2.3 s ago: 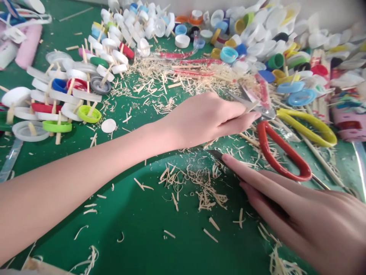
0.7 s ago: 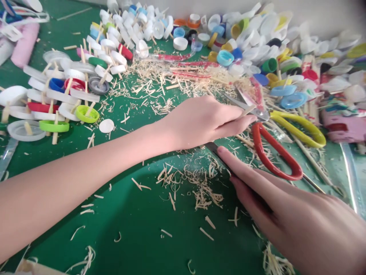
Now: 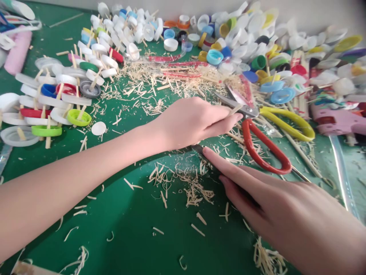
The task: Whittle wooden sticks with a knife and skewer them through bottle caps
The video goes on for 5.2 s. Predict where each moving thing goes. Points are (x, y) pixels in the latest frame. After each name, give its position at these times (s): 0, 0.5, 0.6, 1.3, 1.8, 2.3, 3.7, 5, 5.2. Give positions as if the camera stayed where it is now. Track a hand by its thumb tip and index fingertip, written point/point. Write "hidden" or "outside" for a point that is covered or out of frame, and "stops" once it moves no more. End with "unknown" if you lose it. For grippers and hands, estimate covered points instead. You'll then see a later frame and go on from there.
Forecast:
short wooden stick: (233, 112) (232, 112) (232, 111) (233, 113) (233, 114) (233, 115) (230, 112) (227, 114) (225, 114)
left hand: (238, 119)/(209, 133) (238, 118)/(209, 134) (237, 118)/(209, 133) (241, 118)/(207, 135) (238, 122)/(206, 135) (245, 118)/(204, 136) (241, 119)/(199, 135) (241, 110)/(196, 133) (240, 108)/(195, 131)
right hand: (234, 186)/(210, 151) (241, 180)/(216, 147) (237, 178)/(214, 145) (237, 189)/(213, 153) (239, 187)/(212, 155) (251, 191)/(218, 155) (244, 189)/(218, 157) (235, 183)/(214, 153) unknown

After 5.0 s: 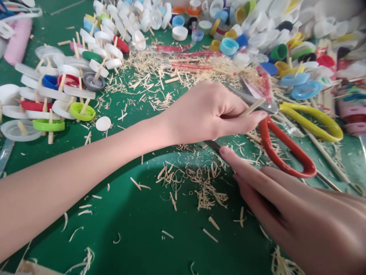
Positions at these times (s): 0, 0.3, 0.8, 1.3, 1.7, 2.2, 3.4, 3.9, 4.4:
red and black utility knife: (259, 193) (257, 196) (255, 200) (253, 198) (251, 201) (255, 201) (266, 201) (269, 197) (269, 196)
short wooden stick: (252, 108) (249, 108) (251, 108) (246, 105) (246, 105) (249, 105) (262, 107) (261, 107) (259, 104)
left hand: (276, 103)/(209, 131) (272, 101)/(209, 128) (261, 106)/(205, 129) (261, 103)/(210, 127) (263, 100)/(208, 127) (275, 105)/(210, 128) (280, 107)/(220, 129) (273, 108)/(220, 129) (274, 109)/(223, 126)

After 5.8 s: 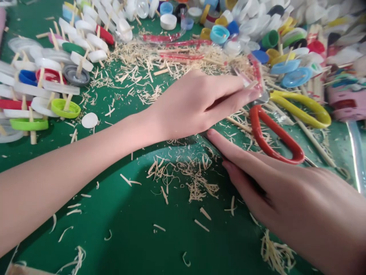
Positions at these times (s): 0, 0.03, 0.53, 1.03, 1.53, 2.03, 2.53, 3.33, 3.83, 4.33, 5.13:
red and black utility knife: (247, 176) (246, 176) (261, 173) (261, 175) (260, 177) (275, 174) (274, 174) (256, 181) (267, 171) (264, 169) (257, 175)
short wooden stick: (250, 86) (251, 86) (250, 82) (249, 80) (248, 78) (245, 82) (249, 83) (246, 93) (251, 87) stops
left hand: (255, 84)/(218, 111) (257, 85)/(218, 111) (260, 86)/(222, 114) (260, 84)/(221, 116) (256, 84)/(224, 114) (255, 85)/(223, 112) (257, 91)/(231, 111) (261, 95)/(221, 116) (264, 93)/(222, 113) (265, 95)/(219, 116) (255, 95)/(224, 115)
right hand: (236, 170)/(212, 133) (236, 170)/(211, 134) (249, 167)/(224, 131) unknown

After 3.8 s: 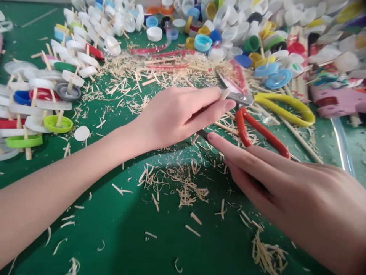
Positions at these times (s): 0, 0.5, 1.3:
red and black utility knife: (247, 173) (244, 172) (240, 178)
right hand: (242, 171)/(217, 139) (233, 169)/(207, 139) (232, 171)/(206, 144)

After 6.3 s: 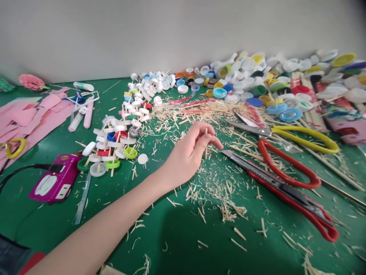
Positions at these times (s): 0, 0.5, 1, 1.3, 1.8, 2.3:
red and black utility knife: (281, 189) (281, 189) (264, 181) (257, 190) (252, 181) (251, 180)
short wooden stick: (206, 145) (202, 144) (206, 143) (209, 152) (212, 152) (215, 152)
left hand: (209, 134)/(214, 139) (210, 135)/(213, 138) (214, 137)/(217, 141) (218, 141)/(219, 146) (222, 145)/(224, 150) (224, 148)/(226, 151)

